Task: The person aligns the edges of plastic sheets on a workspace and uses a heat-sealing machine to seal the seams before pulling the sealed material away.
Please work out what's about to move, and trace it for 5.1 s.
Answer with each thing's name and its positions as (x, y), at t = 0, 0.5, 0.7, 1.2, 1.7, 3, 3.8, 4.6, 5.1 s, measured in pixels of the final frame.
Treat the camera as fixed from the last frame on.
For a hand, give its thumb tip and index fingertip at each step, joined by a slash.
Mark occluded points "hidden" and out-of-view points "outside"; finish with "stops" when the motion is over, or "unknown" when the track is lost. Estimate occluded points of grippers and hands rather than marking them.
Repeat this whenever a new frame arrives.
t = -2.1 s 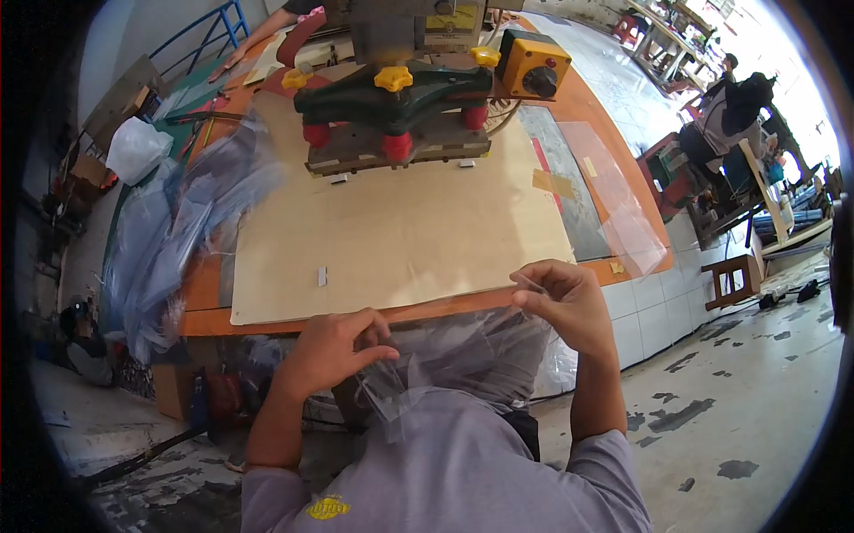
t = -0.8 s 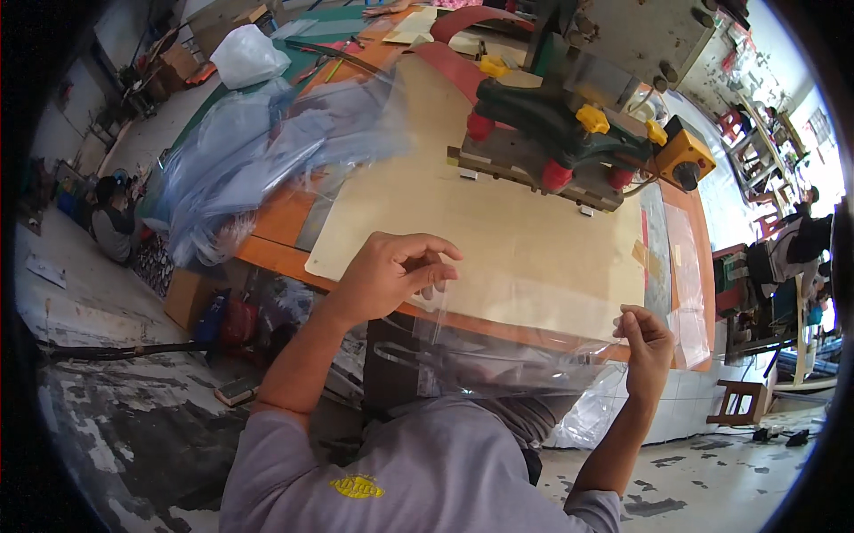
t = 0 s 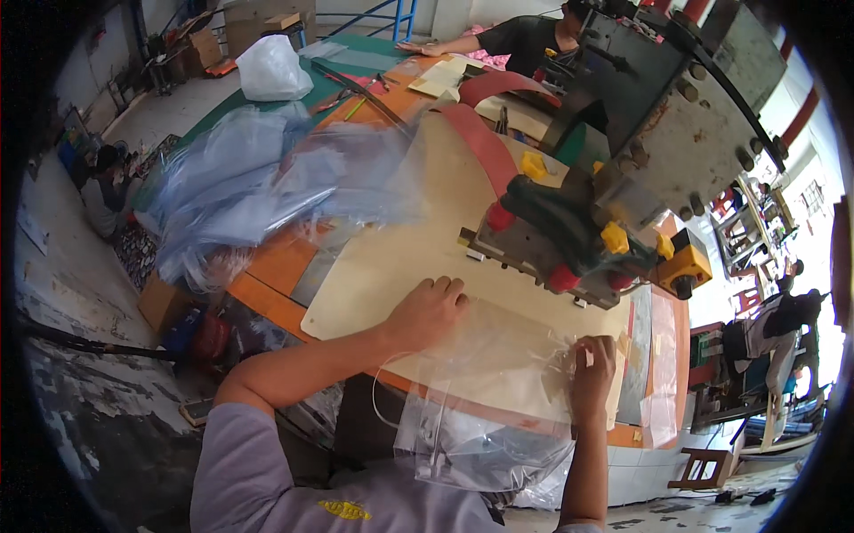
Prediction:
clear plastic bag with handles: (494, 393) (491, 403) (490, 409) (487, 398) (495, 384) (503, 361) (502, 370) stops
left hand: (453, 311)/(453, 300) (469, 346)/(456, 301) (476, 355)/(465, 310) (476, 348)/(475, 321) (473, 437)/(497, 413) (470, 330)/(498, 296) (471, 331)/(498, 303) (463, 320)/(483, 290) (460, 319)/(480, 287)
right hand: (583, 345)/(584, 337) (561, 367)/(574, 345) (552, 377)/(569, 348) (561, 379)/(565, 354) (563, 380)/(564, 350) (565, 352)/(575, 322) (571, 368)/(582, 327) (578, 364)/(580, 332) (571, 359)/(582, 330)

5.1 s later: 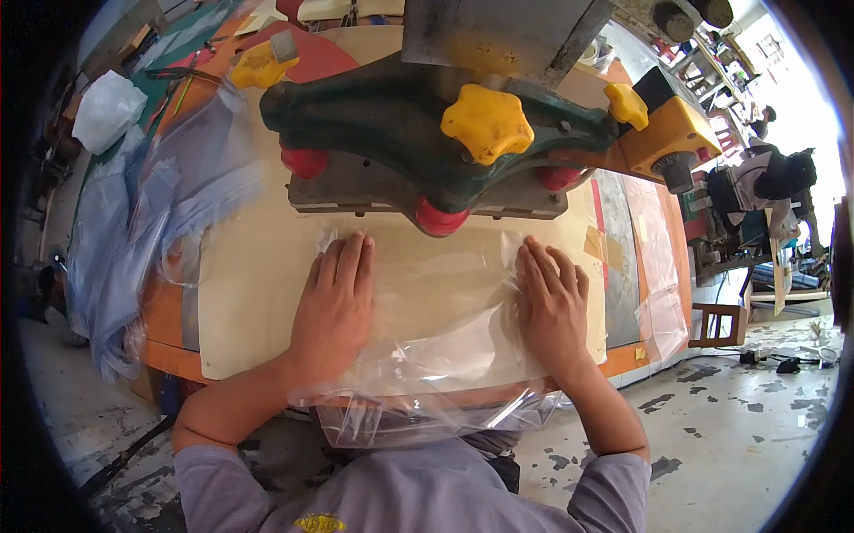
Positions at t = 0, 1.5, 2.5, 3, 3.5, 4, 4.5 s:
clear plastic bag with handles: (430, 337) (432, 321) stops
left hand: (358, 287)/(365, 238) (369, 284)/(368, 229) (356, 273)/(366, 224) (358, 273)/(370, 224) (347, 266)/(363, 222) stops
right hand: (526, 284)/(529, 244) (544, 258)/(530, 227) (541, 258)/(528, 229) (543, 260)/(531, 229) (534, 261)/(529, 226) (529, 264)/(524, 220) (528, 262)/(525, 220)

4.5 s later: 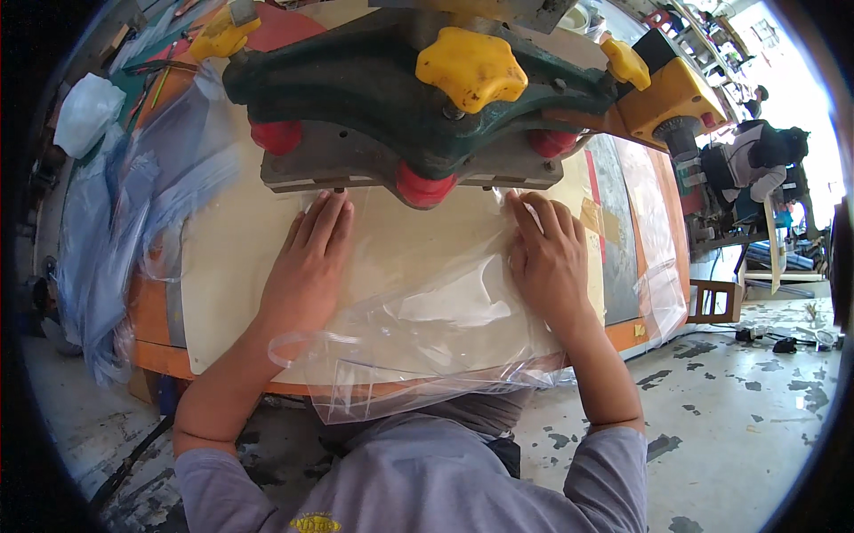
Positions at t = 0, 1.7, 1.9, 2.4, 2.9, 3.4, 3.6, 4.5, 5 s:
left hand: (327, 251)/(345, 200) (340, 253)/(348, 201) (342, 254)/(348, 200) (347, 255)/(355, 200) (335, 251)/(350, 200) (330, 242)/(349, 197) (328, 242)/(349, 196) (327, 240)/(344, 197) (341, 247)/(351, 199)

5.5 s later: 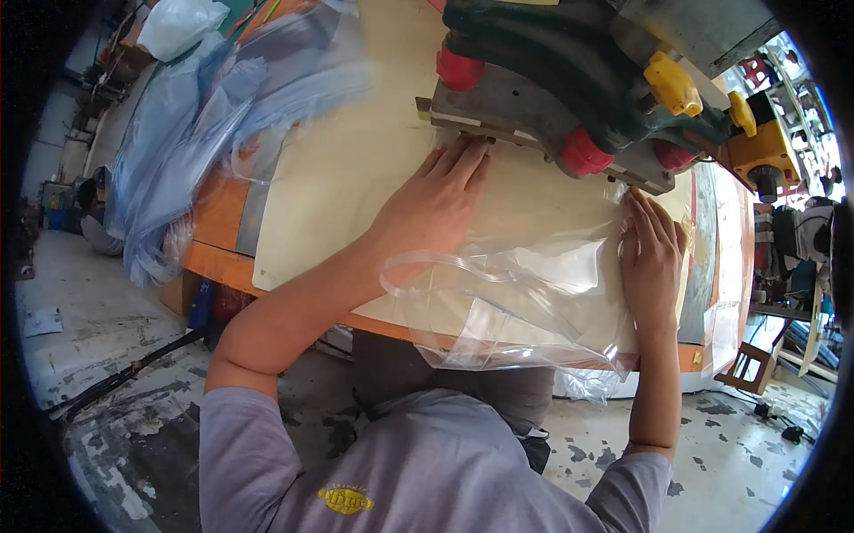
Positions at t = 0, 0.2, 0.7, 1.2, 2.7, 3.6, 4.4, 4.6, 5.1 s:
clear plastic bag with handles: (526, 269) (525, 266) (522, 263) (527, 259) (529, 260) (541, 258) stops
left hand: (461, 198)/(479, 150) (460, 198)/(477, 150) (441, 186)/(469, 146) (443, 181)/(471, 142) (442, 181)/(467, 146) (316, 298)/(295, 256) (327, 299)/(302, 262) (328, 300)/(303, 263) (332, 304)/(308, 267)
right hand: (635, 225)/(634, 193) (633, 224)/(633, 191) (619, 222)/(625, 191) (620, 224)/(625, 190) (619, 225)/(624, 192) (641, 355)/(660, 330) (619, 350)/(649, 335) (620, 349)/(652, 334) (626, 358)/(658, 340)

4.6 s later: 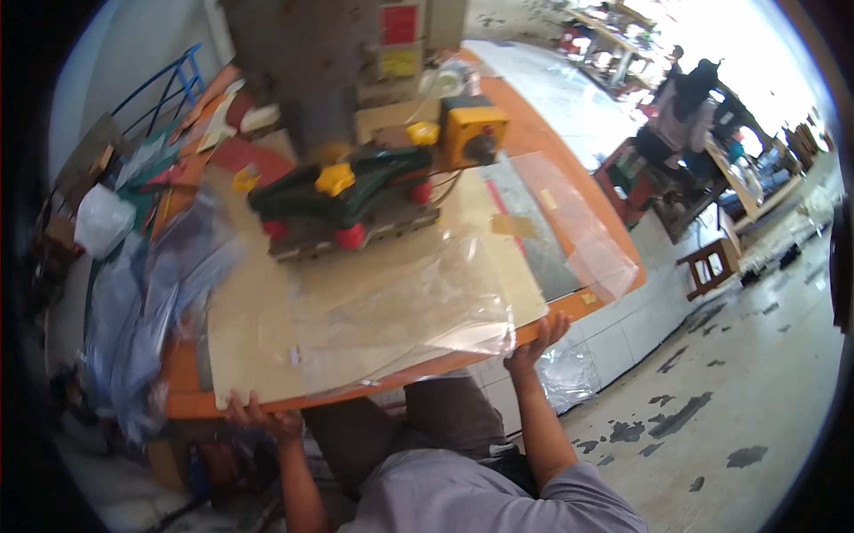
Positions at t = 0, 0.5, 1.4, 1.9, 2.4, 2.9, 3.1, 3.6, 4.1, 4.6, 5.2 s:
clear plastic bag with handles: (394, 313) (394, 313) (395, 314) (405, 332) (445, 358) (436, 354) (429, 358) (414, 388) (350, 412) (333, 428) (283, 439)
left hand: (278, 409)/(251, 388) (280, 409)/(254, 389) (282, 414)/(254, 392) (254, 410)/(242, 385) (339, 324)/(344, 311) (327, 328)/(340, 327) (323, 332)/(335, 329) (349, 425)/(337, 417) (401, 440)/(383, 413) (386, 468)/(373, 420) (242, 481)/(248, 463)
right hand: (523, 342)/(543, 313) (530, 344)/(549, 314) (483, 243)/(487, 224) (505, 272)/(509, 243) (580, 293)/(579, 264) (573, 291)/(572, 263) (567, 288)/(568, 262) (499, 349)/(507, 315) (427, 421)/(422, 391) (409, 433)/(396, 411) (396, 461)/(366, 406)

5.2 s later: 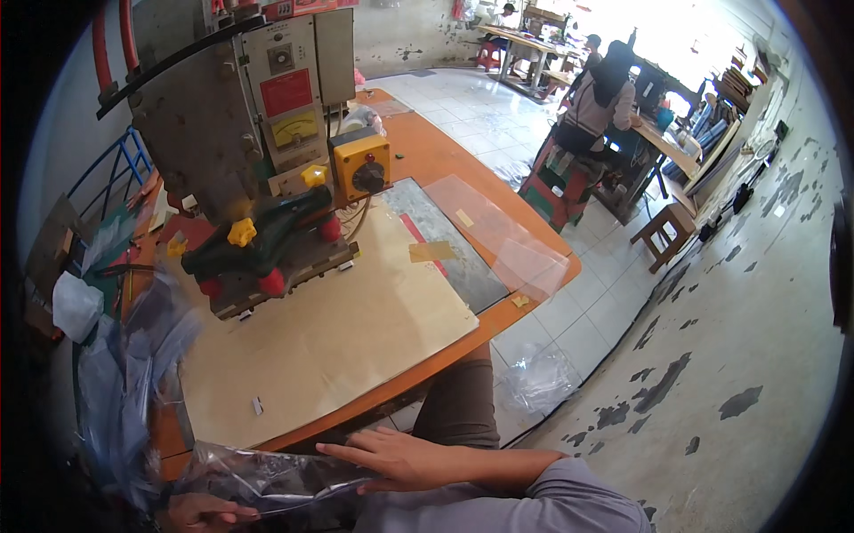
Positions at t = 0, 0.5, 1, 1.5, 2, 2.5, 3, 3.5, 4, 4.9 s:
clear plastic bag with handles: (267, 486) (268, 486) (272, 488) (261, 484) (309, 467) (350, 452) (363, 443) (350, 438) (366, 430) (369, 425)
left hand: (227, 517)/(230, 502) (194, 503)/(196, 493) (191, 511)/(201, 506) (170, 484)/(156, 479) (246, 467)/(237, 466) (371, 435)/(354, 434) (369, 426)/(360, 419) (166, 401)/(151, 387) (355, 441)/(340, 430) (337, 435)/(344, 425)
right hand: (365, 487)/(321, 439) (358, 482)/(339, 449) (360, 482)/(358, 467) (367, 497)/(360, 483) (406, 466)/(394, 442) (371, 446)/(351, 421) (376, 420)/(367, 405) (402, 386)/(401, 377) (393, 411)/(392, 400) (401, 408)/(397, 394)

